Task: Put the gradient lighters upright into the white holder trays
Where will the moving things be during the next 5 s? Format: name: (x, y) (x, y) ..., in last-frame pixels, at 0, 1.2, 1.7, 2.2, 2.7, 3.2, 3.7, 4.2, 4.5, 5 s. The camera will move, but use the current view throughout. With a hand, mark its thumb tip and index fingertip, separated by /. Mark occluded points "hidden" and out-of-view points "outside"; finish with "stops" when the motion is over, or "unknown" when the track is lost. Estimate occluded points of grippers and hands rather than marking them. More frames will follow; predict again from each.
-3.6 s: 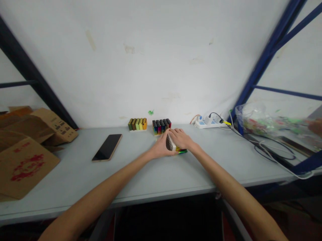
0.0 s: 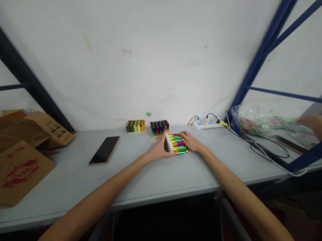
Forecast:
right hand: (180, 138)/(177, 137) (170, 139)/(166, 133) (171, 142)/(166, 137) (176, 139)/(171, 133) (181, 138)/(176, 132) (183, 137)/(178, 133) (182, 136)/(177, 135) (174, 138)/(167, 132) (171, 142)/(166, 136) (171, 143)/(167, 140)

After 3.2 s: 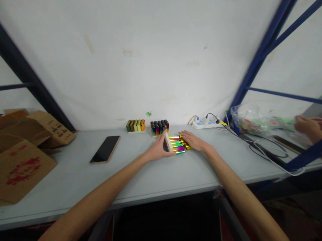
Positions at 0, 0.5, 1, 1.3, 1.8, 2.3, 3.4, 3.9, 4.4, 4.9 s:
bunch of gradient lighters: (181, 144) (180, 143) (183, 144) (184, 143) (184, 143) (183, 143) (187, 143) stops
right hand: (183, 137)/(178, 133) (182, 136)/(177, 135) (173, 137)/(167, 132) (171, 142)/(166, 136) (171, 143)/(167, 140) (177, 140)/(172, 137) (175, 141)/(170, 137) (170, 144)/(166, 140) (175, 142)/(170, 138) (173, 143)/(168, 141)

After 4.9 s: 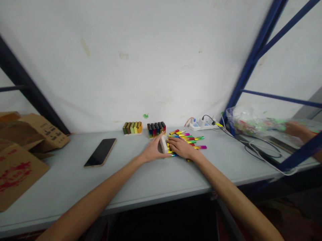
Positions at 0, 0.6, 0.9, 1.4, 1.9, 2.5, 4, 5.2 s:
white holder tray: (164, 145) (163, 144) (159, 141) (141, 142) (136, 146) (138, 142) stops
white holder tray: (153, 138) (153, 138) (153, 138) (153, 138) (153, 138) (153, 138) (157, 142) (165, 133)
bunch of gradient lighters: (156, 129) (156, 129) (156, 129) (156, 129) (156, 129) (156, 129) (157, 133) (172, 131)
left hand: (171, 155)/(165, 132) (170, 155)/(164, 131) (166, 151)/(161, 130) (149, 153)/(141, 141) (137, 156)/(136, 147) (157, 139)/(154, 120) (144, 142)/(142, 126) (168, 125)/(165, 126)
right hand: (169, 145)/(165, 143) (166, 148)/(163, 146) (166, 148)/(164, 146) (164, 155)/(162, 149) (172, 149)/(170, 141) (182, 163)/(179, 146) (148, 139)/(149, 127) (166, 121)/(166, 125)

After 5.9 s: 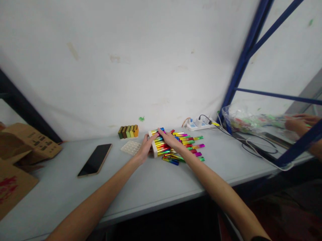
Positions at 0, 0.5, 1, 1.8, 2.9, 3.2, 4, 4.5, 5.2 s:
bunch of gradient lighters: (163, 142) (166, 144) (170, 145) (172, 147) (172, 149) (171, 149) (171, 149) (169, 149) (171, 152)
right hand: (158, 129)/(157, 138) (161, 132)/(165, 129) (162, 136)/(160, 132) (169, 134)/(169, 138) (159, 144)/(157, 141) (161, 144)/(159, 140) (159, 146)/(161, 143) (160, 145)/(160, 140) (161, 149)/(159, 145)

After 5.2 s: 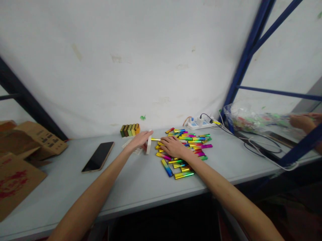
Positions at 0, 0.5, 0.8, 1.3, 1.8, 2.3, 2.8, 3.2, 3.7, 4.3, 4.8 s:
white holder tray: (131, 145) (131, 145) (131, 145) (131, 145) (131, 145) (131, 145) (145, 145) (141, 152) (141, 160) (156, 148) (155, 148)
white holder tray: (149, 143) (151, 143) (150, 133) (142, 133) (143, 143) (147, 136) stops
left hand: (153, 131)/(152, 137) (155, 131)/(154, 138) (149, 126)/(146, 125) (144, 137)/(139, 130) (141, 151)/(139, 144) (148, 142)/(143, 135) (141, 154)/(139, 142) (136, 161)/(136, 151) (139, 178)/(145, 165) (150, 165)/(154, 156) (150, 165)/(155, 155)
right hand: (160, 148)/(158, 144) (157, 149)/(154, 143) (159, 147)/(157, 141) (164, 143)/(164, 141) (164, 143)/(164, 143) (164, 143)/(164, 142) (164, 144)/(164, 142) (165, 142)/(165, 140) (182, 179)/(176, 160) (180, 163)/(179, 155) (191, 151)/(188, 151)

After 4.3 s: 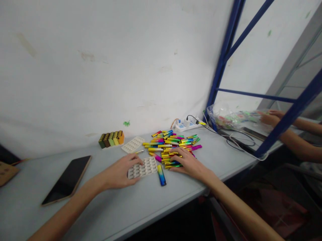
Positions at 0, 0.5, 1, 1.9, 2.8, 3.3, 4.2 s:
white holder tray: (142, 168) (142, 168) (134, 168) (125, 172) (126, 173) (126, 173) (121, 177)
red and gold gradient lighter: hidden (185, 161) (193, 168) (144, 144) (147, 148) (149, 148) (133, 155)
left hand: (137, 179)/(142, 167) (138, 178)/(143, 166) (128, 185)/(133, 163) (138, 179)/(138, 162) (141, 177)/(140, 160) (141, 177)/(140, 160) (140, 178)/(135, 164)
right hand: (171, 170)/(170, 162) (182, 157)/(178, 157) (195, 170)/(195, 168) (143, 137)/(143, 144) (146, 140)/(151, 154) (147, 144)/(152, 153) (133, 155)/(135, 152)

